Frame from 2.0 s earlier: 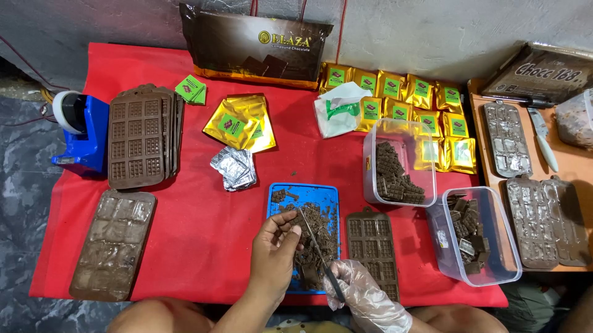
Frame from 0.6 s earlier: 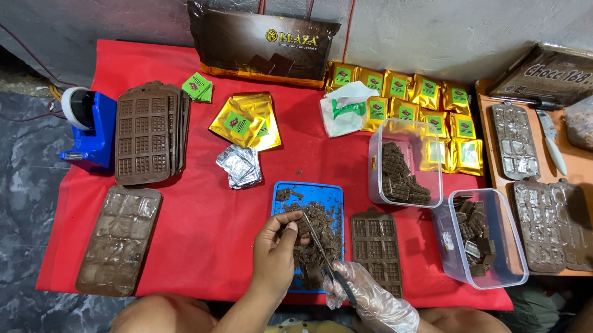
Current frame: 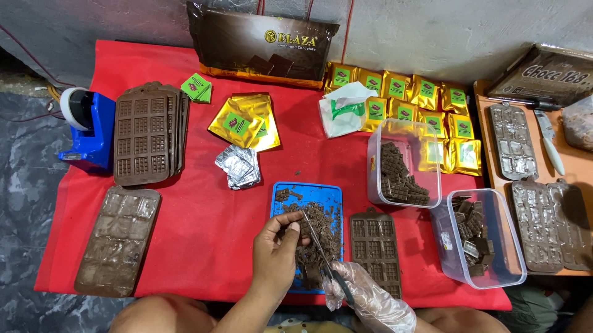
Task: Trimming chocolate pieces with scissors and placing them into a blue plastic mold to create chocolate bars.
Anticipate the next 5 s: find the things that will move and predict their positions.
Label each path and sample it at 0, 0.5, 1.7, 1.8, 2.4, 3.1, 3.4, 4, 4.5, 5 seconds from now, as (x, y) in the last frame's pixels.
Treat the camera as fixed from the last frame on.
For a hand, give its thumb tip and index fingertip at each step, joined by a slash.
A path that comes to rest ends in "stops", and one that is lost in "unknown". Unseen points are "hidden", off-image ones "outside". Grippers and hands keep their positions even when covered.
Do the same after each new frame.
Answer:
scissors with black handles: (326, 261) (326, 260) (329, 258) (337, 251) (353, 230) (355, 236) stops
small molded chocolate piece: (301, 227) (301, 226) (299, 221) (295, 224) (307, 228) (329, 230) (400, 167) hidden hidden hidden
left hand: (295, 225)/(302, 216) (294, 225)/(302, 216) (295, 224)/(292, 213) (296, 225)/(290, 215) (305, 229)/(302, 218) (317, 237)/(318, 225) (318, 238)/(318, 220) (283, 230)/(280, 204) (292, 233)/(288, 210) (293, 237)/(287, 212)
right hand: (328, 282)/(327, 296) (345, 287)/(335, 297) (328, 273)/(336, 286) (335, 266)/(347, 277) (366, 248)/(377, 241) (331, 234)/(330, 221) (408, 168)/(405, 158) (404, 162)/(409, 156) (280, 266)/(297, 249) (318, 232)/(317, 233)

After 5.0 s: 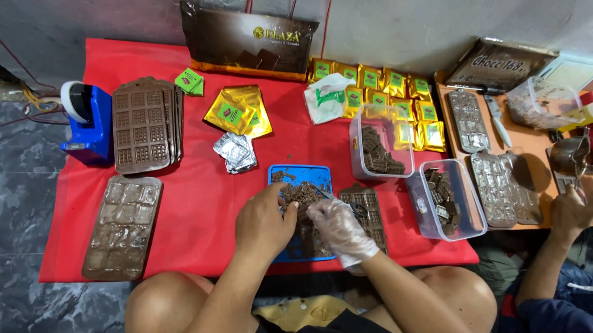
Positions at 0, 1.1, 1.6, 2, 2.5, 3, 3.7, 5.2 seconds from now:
scissors with black handles: (350, 205) (345, 208) (346, 204) (342, 206) (342, 204) (347, 204) (341, 209) (354, 192)
left hand: (292, 205)/(285, 185) (305, 211)/(303, 209) (310, 228)/(317, 202) (316, 238)/(330, 202) (314, 238)/(324, 198) (306, 227)/(309, 189) (315, 227)/(315, 195) (308, 210)/(294, 180)
right hand: (310, 208)/(309, 209) (353, 219)/(360, 208) (367, 218)/(366, 204) (350, 229)/(364, 207) (351, 229)/(367, 207) (359, 232)/(374, 207) (352, 237)/(365, 212) (361, 218)/(376, 202)

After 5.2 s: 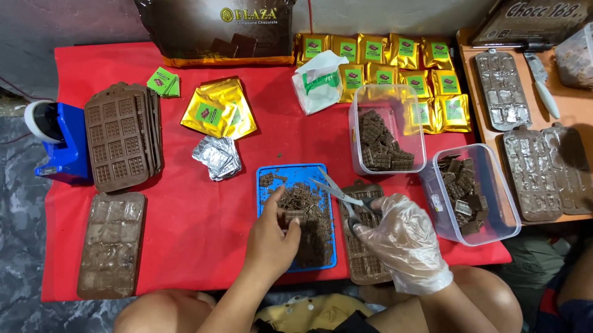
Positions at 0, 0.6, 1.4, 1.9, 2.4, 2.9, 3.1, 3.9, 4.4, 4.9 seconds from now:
scissors with black handles: (346, 199) (317, 241) (314, 239) (314, 239) (316, 237) (315, 243) (316, 242) (319, 244) (317, 242) (314, 243)
small molded chocolate piece: (294, 217) (294, 211) (291, 209) (290, 208) (292, 210) (290, 209) (289, 209) (284, 205) stops
left hand: (295, 220)/(280, 185) (291, 212)/(292, 200) (291, 213)/(290, 203) (289, 210)/(289, 202) (292, 214)/(291, 205) (291, 213)/(290, 204) (289, 213)/(288, 202) (283, 212)/(278, 200) stops
right hand: (358, 225)/(377, 205) (321, 262)/(309, 265) (314, 257)/(314, 271) (319, 243)/(322, 269) (318, 263)/(321, 269) (324, 266)/(323, 267) (329, 264)/(327, 260) (316, 255)/(319, 270) (326, 267)/(326, 270) (335, 270)/(330, 264)

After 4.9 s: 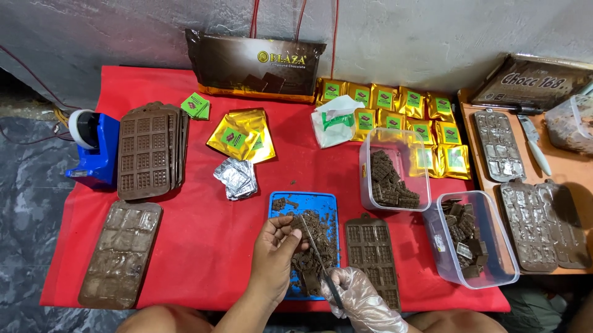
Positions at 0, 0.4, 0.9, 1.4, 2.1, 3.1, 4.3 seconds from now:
scissors with black handles: (323, 267) (328, 266) (323, 264) (324, 264) (328, 266) (326, 266) (335, 256)
left hand: (297, 232)/(292, 220) (299, 234)/(294, 222) (302, 236)/(298, 223) (302, 235)/(298, 223) (295, 232)/(287, 210) (296, 232)/(288, 218) (308, 241)/(300, 230)
right hand: (344, 296)/(336, 291) (340, 284)/(331, 283) (321, 280)/(334, 284) (333, 293)/(334, 286) (332, 282)/(335, 294) (345, 299)/(338, 287) (338, 280)/(343, 285)

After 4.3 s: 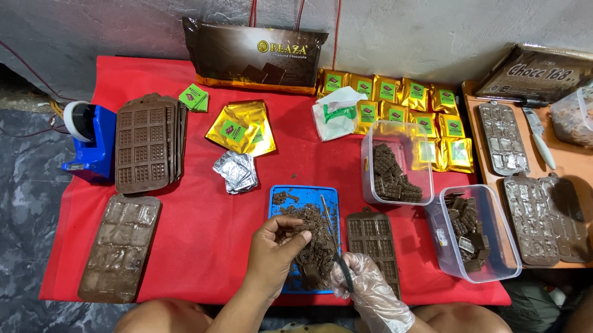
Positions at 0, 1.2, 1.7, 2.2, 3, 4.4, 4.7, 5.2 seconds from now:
scissors with black handles: (336, 250) (335, 258) (331, 260) (332, 263) (329, 263) (334, 260) (334, 261) (326, 262)
left hand: (309, 236)/(301, 224) (304, 229)/(296, 210) (301, 228)/(294, 213) (302, 229)/(296, 213) (301, 226)/(293, 213) (300, 228)/(297, 217) (294, 225)/(299, 209) (298, 228)/(297, 211)
right hand: (340, 274)/(345, 279) (328, 285)/(324, 288) (326, 282)/(323, 290) (327, 281)/(328, 296) (330, 286)/(332, 291) (327, 278)/(336, 287) (331, 281)/(338, 285) (333, 290)/(336, 285)

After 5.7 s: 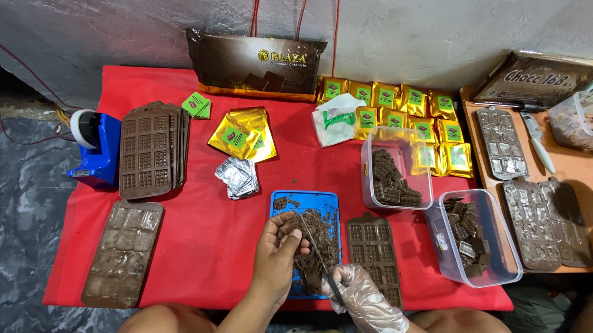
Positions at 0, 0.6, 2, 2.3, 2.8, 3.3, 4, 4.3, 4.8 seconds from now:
scissors with black handles: (323, 265) (323, 264) (353, 237) (345, 244) stops
small molded chocolate piece: (292, 227) (294, 227) (297, 233) (311, 238) (337, 246) (341, 228) hidden hidden hidden
left hand: (298, 232)/(294, 215) (299, 232)/(292, 215) (298, 230)/(297, 223) (310, 238)/(309, 229) (324, 249)/(328, 241) (322, 245)/(316, 226) (300, 243)/(302, 225) (290, 242)/(293, 223) (297, 245)/(297, 229)
right hand: (328, 286)/(336, 287) (327, 286)/(337, 288) (365, 249)/(370, 251) (344, 244)/(349, 239) (348, 234)/(349, 231) (345, 230)/(347, 220) (385, 181)/(386, 183) (313, 284)/(312, 266) (318, 275)/(316, 275)

